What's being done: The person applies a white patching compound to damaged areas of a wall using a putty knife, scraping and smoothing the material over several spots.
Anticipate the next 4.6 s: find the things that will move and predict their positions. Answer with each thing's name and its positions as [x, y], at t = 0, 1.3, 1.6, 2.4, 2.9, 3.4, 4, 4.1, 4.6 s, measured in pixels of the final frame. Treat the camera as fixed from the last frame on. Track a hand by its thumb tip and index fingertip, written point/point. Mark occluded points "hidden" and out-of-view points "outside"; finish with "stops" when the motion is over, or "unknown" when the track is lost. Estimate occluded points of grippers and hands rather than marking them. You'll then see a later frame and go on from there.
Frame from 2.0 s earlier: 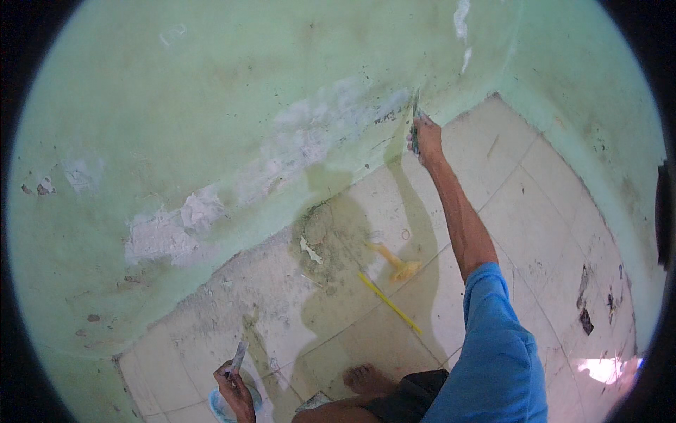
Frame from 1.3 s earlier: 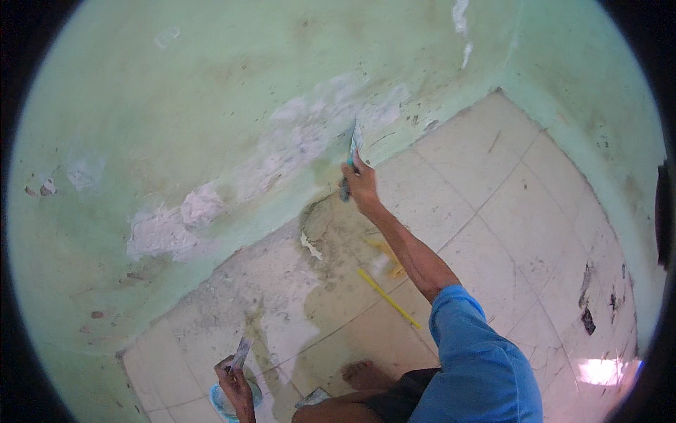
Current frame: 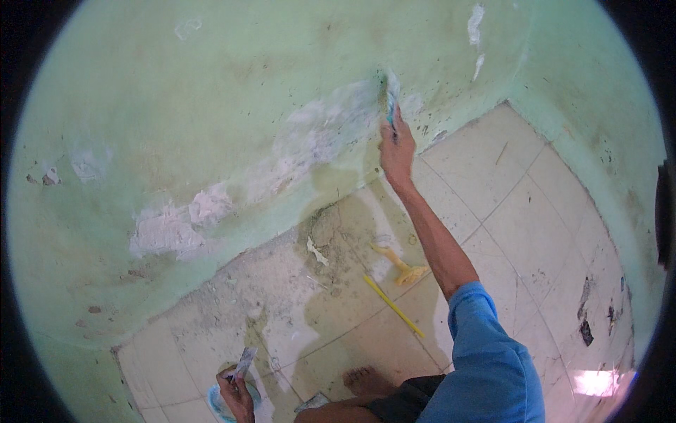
teal-handled putty knife: [392, 106] [388, 141] [380, 116] [391, 139] [408, 146] [333, 169] [379, 152] [375, 164] [370, 147]
flat metal scraper with orange grip: [244, 364] [247, 362] [246, 362] [250, 356] [227, 369] [225, 392] [227, 403] stops
left hand: [238, 375]/[234, 372] [240, 373]/[235, 369] [239, 373]/[235, 370] [243, 366]/[238, 362] [217, 380]/[214, 375] [215, 401]/[215, 393] [216, 412]/[217, 407] stops
right hand: [379, 128]/[392, 110] [394, 157]/[397, 135] [387, 142]/[391, 119] [378, 155]/[395, 140] [404, 142]/[400, 145] [333, 184]/[345, 162] [369, 175]/[382, 148] [374, 182]/[386, 157] [368, 174]/[378, 146]

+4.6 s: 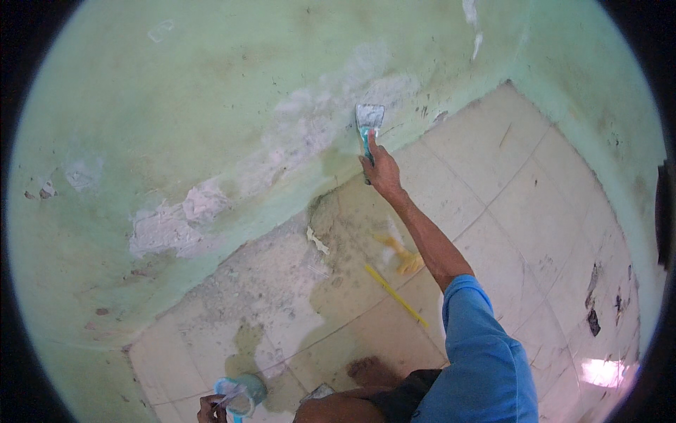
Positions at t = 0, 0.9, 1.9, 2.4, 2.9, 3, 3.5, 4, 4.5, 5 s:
teal-handled putty knife: [369, 131] [406, 106] [316, 172] [283, 192] [266, 339] [260, 355] [277, 352] [243, 337] [128, 195] [75, 181]
flat metal scraper with orange grip: [229, 397] [227, 401] [226, 421] [221, 418] [244, 392] [245, 384] [227, 395] [247, 400] [242, 400] [263, 388]
left hand: [217, 406]/[218, 400] [219, 411]/[218, 405] outside outside/[213, 421] [233, 403]/[235, 397] [234, 396]/[235, 389] [228, 407]/[223, 403] [251, 415]/[244, 410] [243, 410]/[239, 408] [263, 403]/[258, 403]
right hand: [367, 159]/[377, 130] [399, 126]/[407, 108] [336, 199]/[322, 175] [281, 226]/[288, 198] [286, 349]/[277, 340] [280, 365]/[265, 354] [292, 361]/[293, 358] [265, 342]/[264, 347] [175, 206]/[131, 196] [110, 165]/[79, 177]

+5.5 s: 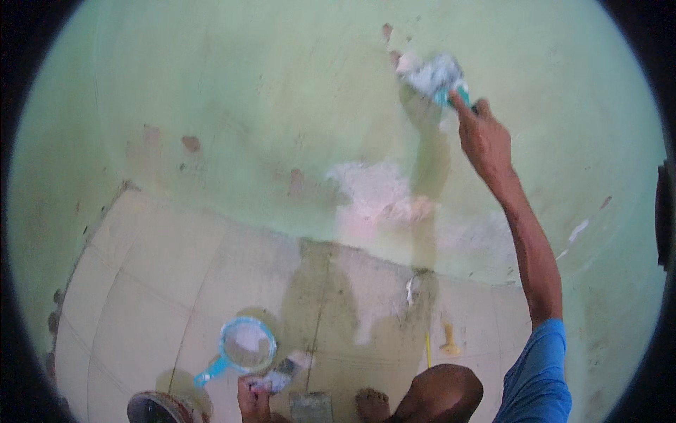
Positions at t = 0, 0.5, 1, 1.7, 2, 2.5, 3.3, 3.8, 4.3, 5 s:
teal-handled putty knife: [441, 84] [385, 283] [326, 333] [298, 333] [298, 337] [303, 330] [294, 348] [300, 334] [454, 112] [436, 38]
flat metal scraper with orange grip: [283, 373] [233, 335] [250, 334] [266, 344] [263, 349] [247, 350] [254, 337] [229, 335] [313, 392] hidden
left hand: [270, 387]/[263, 381] [226, 345]/[220, 337] [247, 331]/[241, 329] [261, 343]/[256, 340] [263, 342]/[257, 337] [236, 341]/[227, 339] [236, 361]/[241, 355] [228, 355]/[222, 347] [304, 395]/[296, 389] [314, 406]/[307, 399]
right hand: [471, 122]/[455, 95] [400, 302]/[402, 273] [333, 345]/[330, 329] [296, 343]/[300, 331] [296, 343]/[299, 333] [303, 343]/[303, 331] [319, 357]/[305, 361] [341, 348]/[328, 352] [473, 160]/[466, 124] [471, 72]/[449, 44]

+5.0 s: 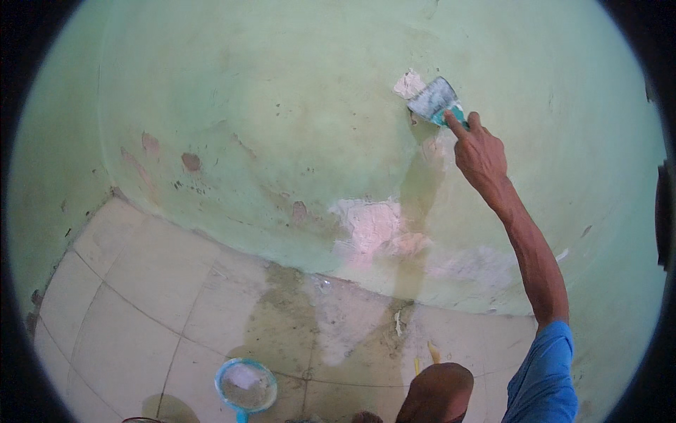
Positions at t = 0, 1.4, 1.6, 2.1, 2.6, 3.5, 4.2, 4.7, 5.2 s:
teal-handled putty knife: [439, 106] [441, 120] [416, 122] [413, 96] [431, 239] [384, 320] [446, 124] [451, 110] [446, 116]
flat metal scraper with orange grip: hidden outside outside outside [299, 397] [310, 315] [287, 369] [291, 378] [282, 386]
left hand: outside outside outside outside [274, 399]/[272, 397] [300, 332]/[294, 324] [275, 379]/[279, 372] [279, 387]/[278, 379] [275, 398]/[275, 389]
right hand: [465, 140]/[450, 112] [447, 155]/[444, 127] [429, 162]/[421, 130] [428, 131]/[418, 105] [450, 263]/[439, 239] [414, 334]/[395, 334] [475, 152]/[457, 131] [486, 130]/[462, 114] [440, 149]/[449, 123]

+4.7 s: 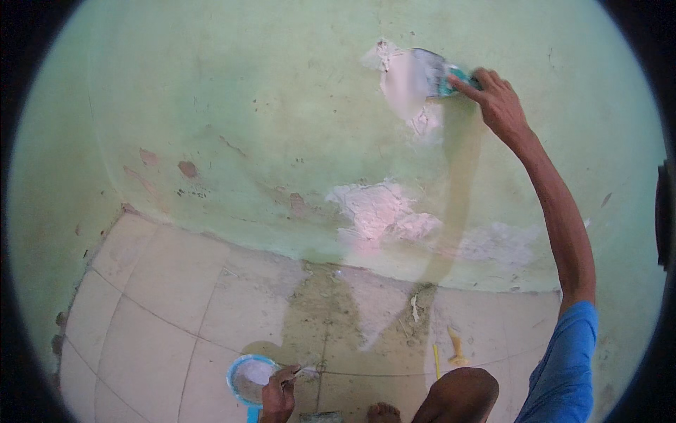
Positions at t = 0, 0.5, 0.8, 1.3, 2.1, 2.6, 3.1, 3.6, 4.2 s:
teal-handled putty knife: [441, 76] [434, 83] [406, 110] [419, 116] [327, 249] [434, 158] [384, 155] [365, 306] [376, 309]
flat metal scraper with orange grip: [301, 373] [292, 382] [290, 382] [283, 370] [275, 330] [254, 307] [253, 305] [302, 302] [308, 301]
left hand: [289, 383]/[288, 375] [285, 394]/[286, 384] [282, 390]/[279, 383] [267, 379]/[258, 372] [257, 335]/[258, 329] [232, 314]/[226, 310] [240, 318]/[237, 319] [278, 317]/[278, 322] [286, 316]/[286, 324]
right hand: [484, 94]/[453, 78] [432, 120]/[439, 91] [403, 148]/[410, 120] [430, 157]/[426, 128] [370, 273]/[346, 249] [446, 199]/[444, 168] [380, 189]/[386, 157] [401, 304]/[389, 324] [413, 313]/[397, 329]

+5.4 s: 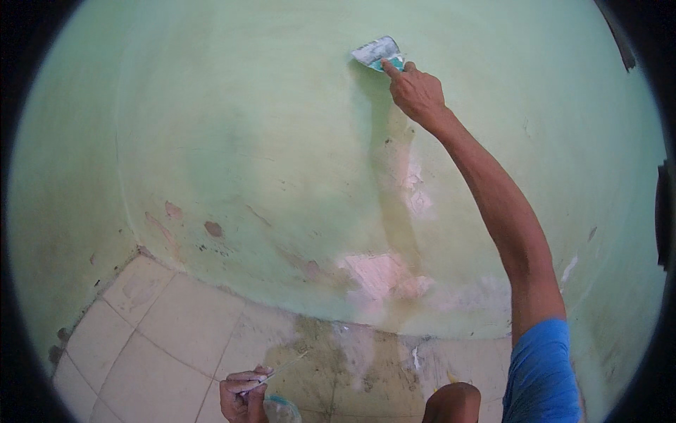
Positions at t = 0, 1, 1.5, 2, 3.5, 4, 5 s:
teal-handled putty knife: [383, 57] [389, 56] [418, 78] [410, 87] [423, 154] [380, 293] [400, 152]
flat metal scraper with orange grip: [269, 375] [257, 384] [259, 383] [246, 386] [254, 386] [321, 297] [329, 403]
left hand: [259, 385]/[256, 382] [249, 395]/[244, 390] [248, 393]/[244, 388] [236, 396]/[233, 394] [240, 389]/[231, 389] [305, 295]/[303, 287] [295, 415]/[280, 406]
right hand: [397, 82]/[386, 62] [408, 76]/[398, 62] [436, 105]/[424, 83] [422, 112]/[417, 94] [449, 180]/[439, 156] [418, 315]/[400, 289] [441, 167]/[414, 153]

